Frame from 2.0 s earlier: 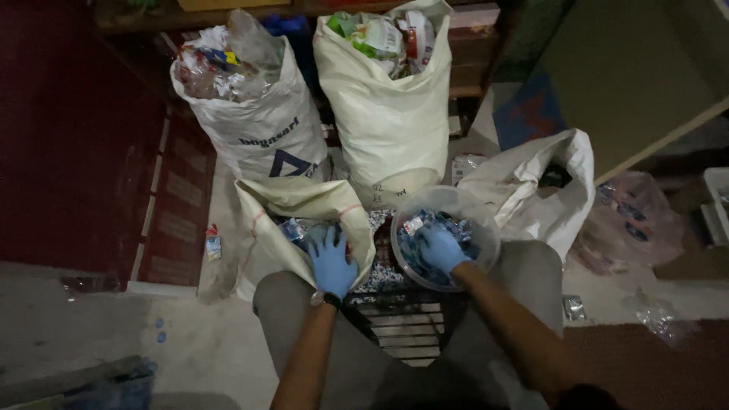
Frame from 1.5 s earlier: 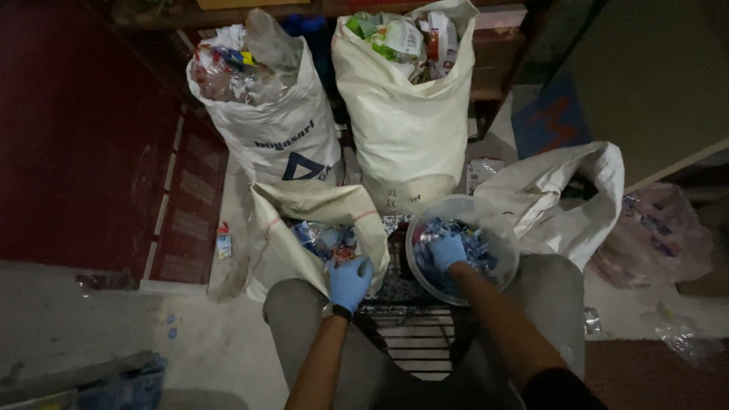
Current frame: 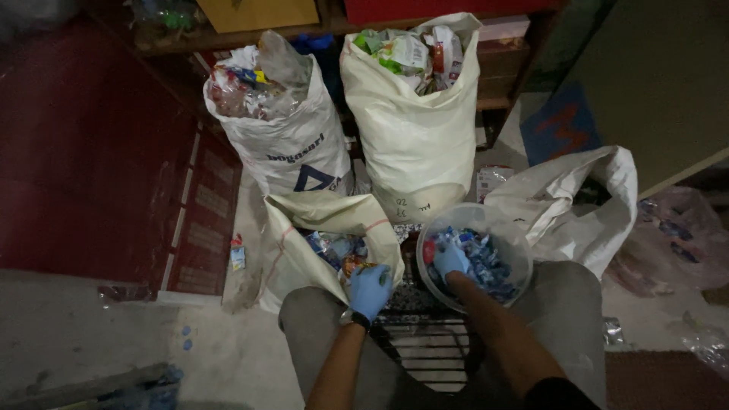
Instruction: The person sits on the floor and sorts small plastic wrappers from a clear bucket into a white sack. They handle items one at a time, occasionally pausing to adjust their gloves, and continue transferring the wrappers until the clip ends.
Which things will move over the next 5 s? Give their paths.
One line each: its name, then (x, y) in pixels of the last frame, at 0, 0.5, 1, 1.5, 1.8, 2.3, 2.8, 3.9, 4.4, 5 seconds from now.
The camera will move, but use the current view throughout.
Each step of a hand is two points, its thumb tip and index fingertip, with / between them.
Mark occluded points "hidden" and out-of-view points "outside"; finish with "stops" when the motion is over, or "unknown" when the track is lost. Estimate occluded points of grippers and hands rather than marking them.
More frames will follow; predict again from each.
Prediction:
red wrapper: (429, 251) (459, 259) (456, 269) (450, 271) (394, 261) (356, 260) (368, 259) stops
small silver and blue wrapper: hidden hidden hidden hidden (462, 274) (465, 270) (448, 266) (359, 257) hidden hidden
crumpled translucent blue wrapper: hidden hidden hidden hidden hidden hidden hidden hidden (465, 268) (451, 255)
left hand: (389, 275)/(388, 271) (402, 274)/(403, 259) (452, 270)/(450, 260) (446, 270)/(444, 265) (394, 263)/(399, 258) (367, 280)/(363, 258) (443, 283)/(444, 262) (381, 274)/(381, 256) (394, 281)/(399, 274) (440, 283)/(438, 259)
right hand: (435, 246)/(438, 243) (470, 265)/(467, 258) (467, 272)/(464, 265) (464, 272)/(462, 268) (471, 267)/(471, 264) (471, 268)/(474, 259) (463, 274)/(466, 267) (474, 268)/(471, 267) (472, 278)/(474, 277) (462, 267)/(462, 257)

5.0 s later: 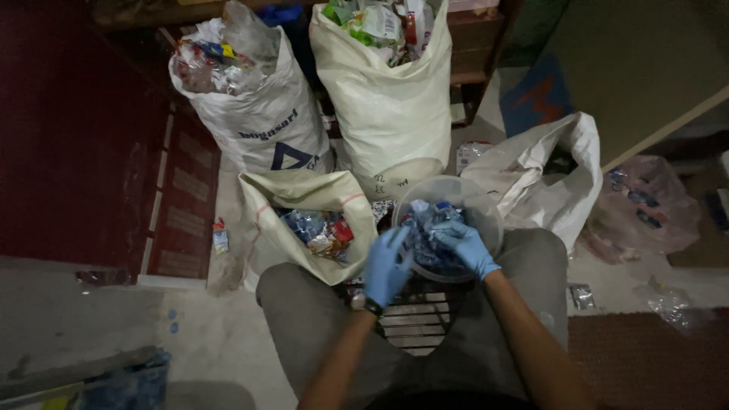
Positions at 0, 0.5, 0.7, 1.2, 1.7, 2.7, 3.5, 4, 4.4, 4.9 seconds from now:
crumpled translucent blue wrapper: (424, 223) (425, 216) (425, 220) (423, 228) (427, 225) (424, 230) (445, 220) (445, 217) (438, 223) (307, 223)
left hand: (410, 248)/(407, 226) (417, 233)/(417, 226) (414, 234)/(412, 225) (424, 221)/(417, 213) (423, 230)/(415, 204) (421, 229)/(417, 223) (448, 233)/(450, 231) (452, 243)/(458, 235) (435, 229)/(438, 221) (334, 243)/(330, 233)
right hand: (435, 234)/(435, 225) (431, 230)/(431, 217) (436, 230)/(436, 220) (436, 236)/(431, 226) (433, 240)/(431, 227) (427, 247)/(426, 236) (457, 219)/(455, 220) (454, 233)/(452, 219) (441, 239)/(436, 226) (431, 241)/(428, 231)

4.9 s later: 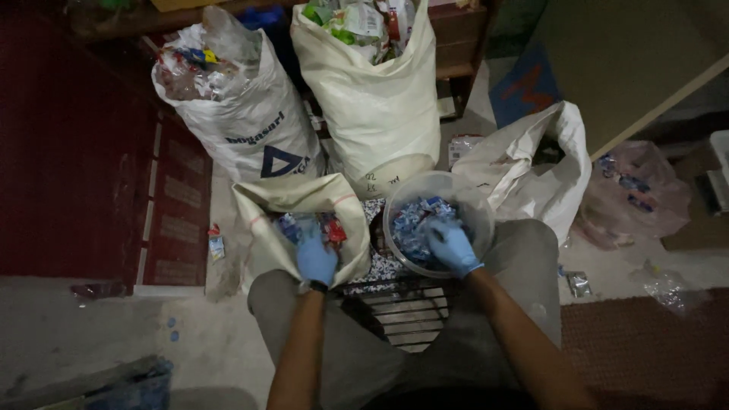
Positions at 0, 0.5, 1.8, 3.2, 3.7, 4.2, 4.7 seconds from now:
light blue and white wrapper strip: hidden hidden (441, 216) (336, 221) (307, 227) hidden hidden
dark blue and white wrapper: hidden hidden hidden (457, 206) (449, 211) (379, 217) (317, 227)
left hand: (327, 245)/(322, 235) (357, 250)/(355, 228) (369, 240)/(374, 224) (328, 225)/(327, 223) (361, 228)/(358, 210) (372, 217)/(362, 203) (339, 244)/(332, 227)
right hand: (423, 238)/(420, 228) (461, 213)/(468, 204) (435, 226)/(433, 218) (461, 211)/(464, 214) (444, 220)/(446, 214) (435, 231)/(431, 225) (428, 254)/(431, 238)

